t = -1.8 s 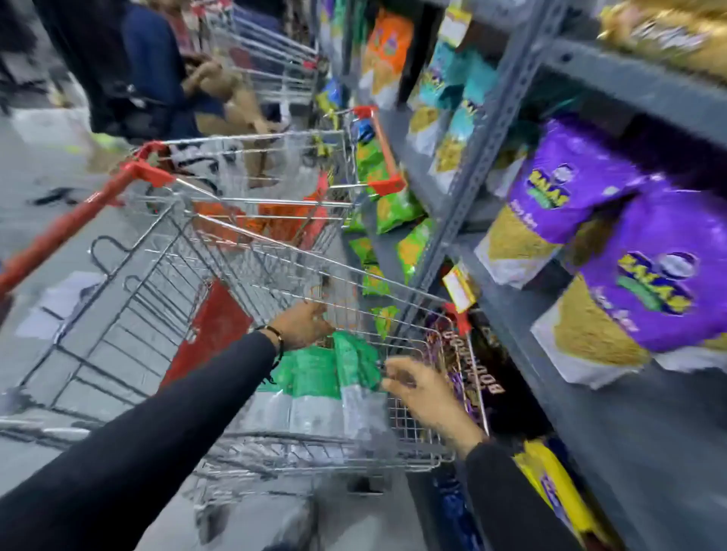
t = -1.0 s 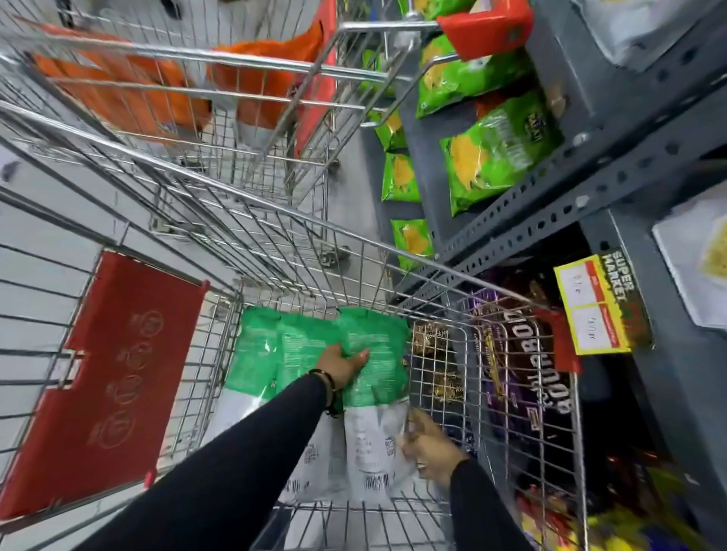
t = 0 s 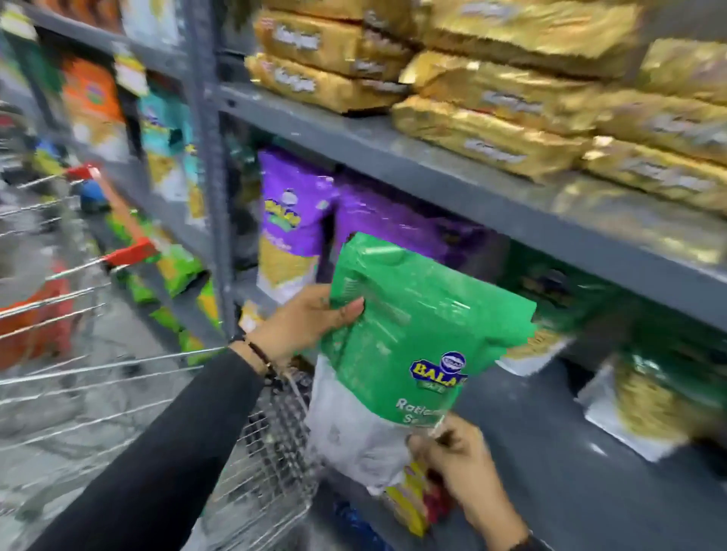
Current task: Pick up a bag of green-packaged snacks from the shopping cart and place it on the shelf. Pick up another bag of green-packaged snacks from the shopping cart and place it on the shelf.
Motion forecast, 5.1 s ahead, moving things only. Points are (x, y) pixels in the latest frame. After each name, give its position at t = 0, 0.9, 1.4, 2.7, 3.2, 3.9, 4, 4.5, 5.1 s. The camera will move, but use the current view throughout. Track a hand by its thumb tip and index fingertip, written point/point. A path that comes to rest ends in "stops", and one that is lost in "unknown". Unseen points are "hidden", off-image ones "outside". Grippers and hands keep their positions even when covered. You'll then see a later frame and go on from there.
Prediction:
green Balaji Ratlami Sev bag: (398, 361) (526, 381) (524, 380) hidden hidden (515, 371) stops
green Balaji Ratlami Sev bag: hidden hidden hidden (146, 532) (157, 539) (221, 405) (292, 403) outside outside
left hand: (362, 305)/(376, 298) (495, 350)/(484, 366) (486, 380)/(473, 338) (115, 491)/(96, 521) (111, 504)/(90, 520) (122, 384)/(110, 405) (196, 378)/(186, 402) (662, 437)/(650, 460) (661, 469)/(643, 451)
right hand: (401, 446)/(419, 455) (509, 452)/(539, 412) (543, 412)/(554, 397) (204, 512)/(193, 507) (218, 541)/(204, 541) (288, 443)/(287, 450) (359, 463)/(362, 461) outside outside

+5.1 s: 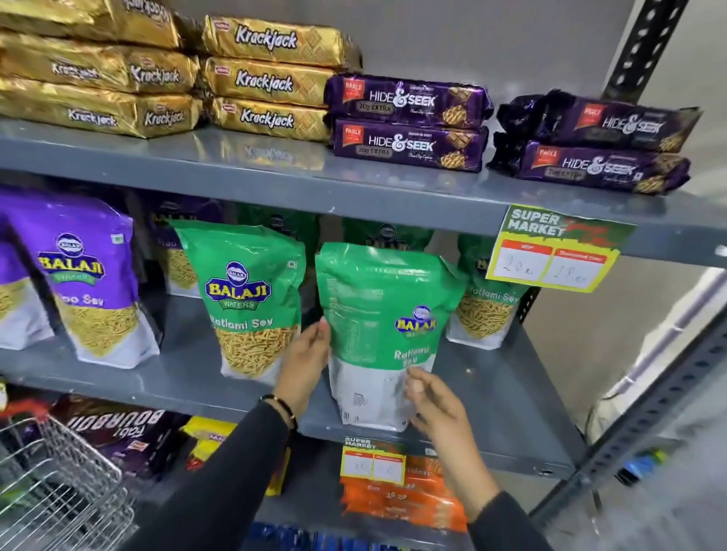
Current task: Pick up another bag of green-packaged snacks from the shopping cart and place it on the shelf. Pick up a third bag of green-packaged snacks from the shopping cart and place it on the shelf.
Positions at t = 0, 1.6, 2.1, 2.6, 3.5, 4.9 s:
green Balaji Ratlami Sev bag: outside outside outside outside outside (492, 347)
left hand: (327, 322)/(332, 318) outside unknown
right hand: (410, 384)/(402, 371) (92, 450)/(89, 448) unknown

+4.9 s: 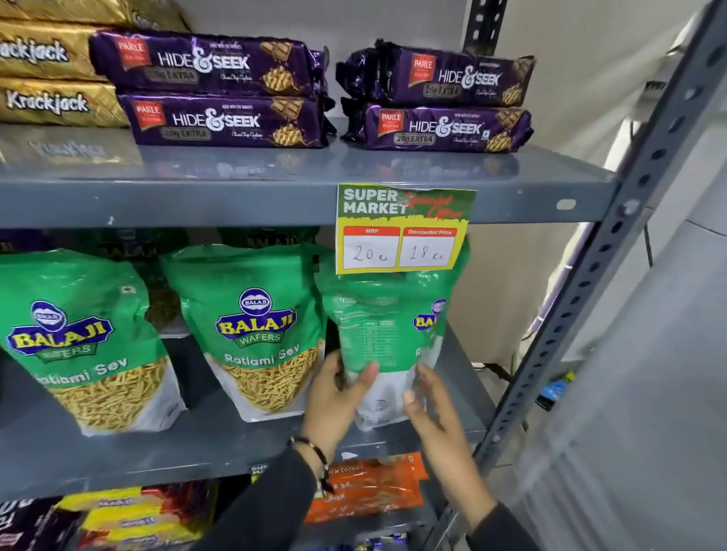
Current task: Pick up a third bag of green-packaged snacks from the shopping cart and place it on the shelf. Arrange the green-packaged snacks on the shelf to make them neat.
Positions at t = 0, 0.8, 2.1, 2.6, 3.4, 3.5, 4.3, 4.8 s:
green Balaji Ratlami Sev bag: (85, 347) (85, 347) (85, 347) (94, 344) (51, 357) (49, 357) (41, 361) (41, 361)
green Balaji Ratlami Sev bag: (256, 332) (256, 332) (256, 332) (256, 332) (256, 332) (256, 332) (278, 334) (263, 347)
green Balaji Ratlami Sev bag: (386, 335) (411, 342) (424, 329) stops
left hand: (381, 363)/(369, 346) (414, 373)/(382, 347) (32, 418)/(27, 398) (25, 443)/(48, 375) outside outside (198, 358)/(218, 343) (180, 376)/(201, 360)
right hand: (399, 395)/(410, 362) (449, 347)/(441, 337) (186, 436)/(182, 414) (104, 409)/(151, 362) (78, 418)/(120, 377) (84, 419)/(133, 374) (313, 351)/(322, 340) (297, 369)/(289, 366)

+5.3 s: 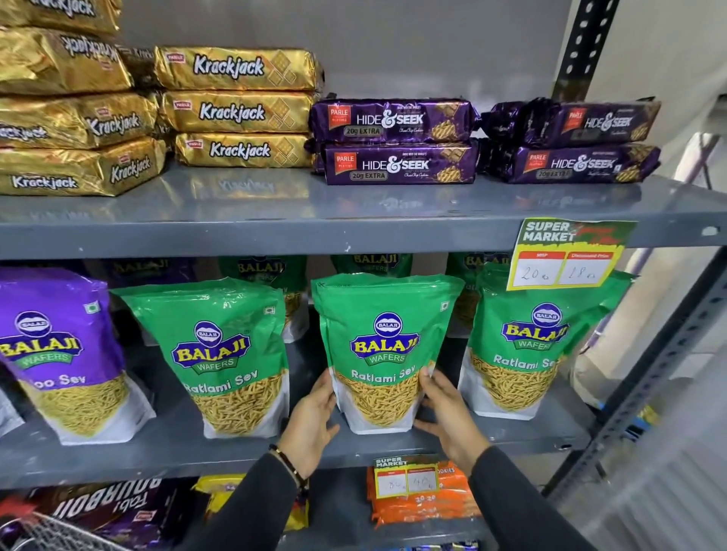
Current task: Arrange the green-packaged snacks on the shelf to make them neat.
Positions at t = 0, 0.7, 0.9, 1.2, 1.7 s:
left hand: (330, 377)/(336, 363) (477, 406)/(464, 341) (483, 402)/(463, 341) (477, 418)/(469, 357) (484, 415)/(470, 352)
right hand: (421, 371)/(412, 363) (562, 361)/(567, 350) (560, 354)/(541, 346) (563, 360)/(553, 354) (566, 362)/(550, 352)

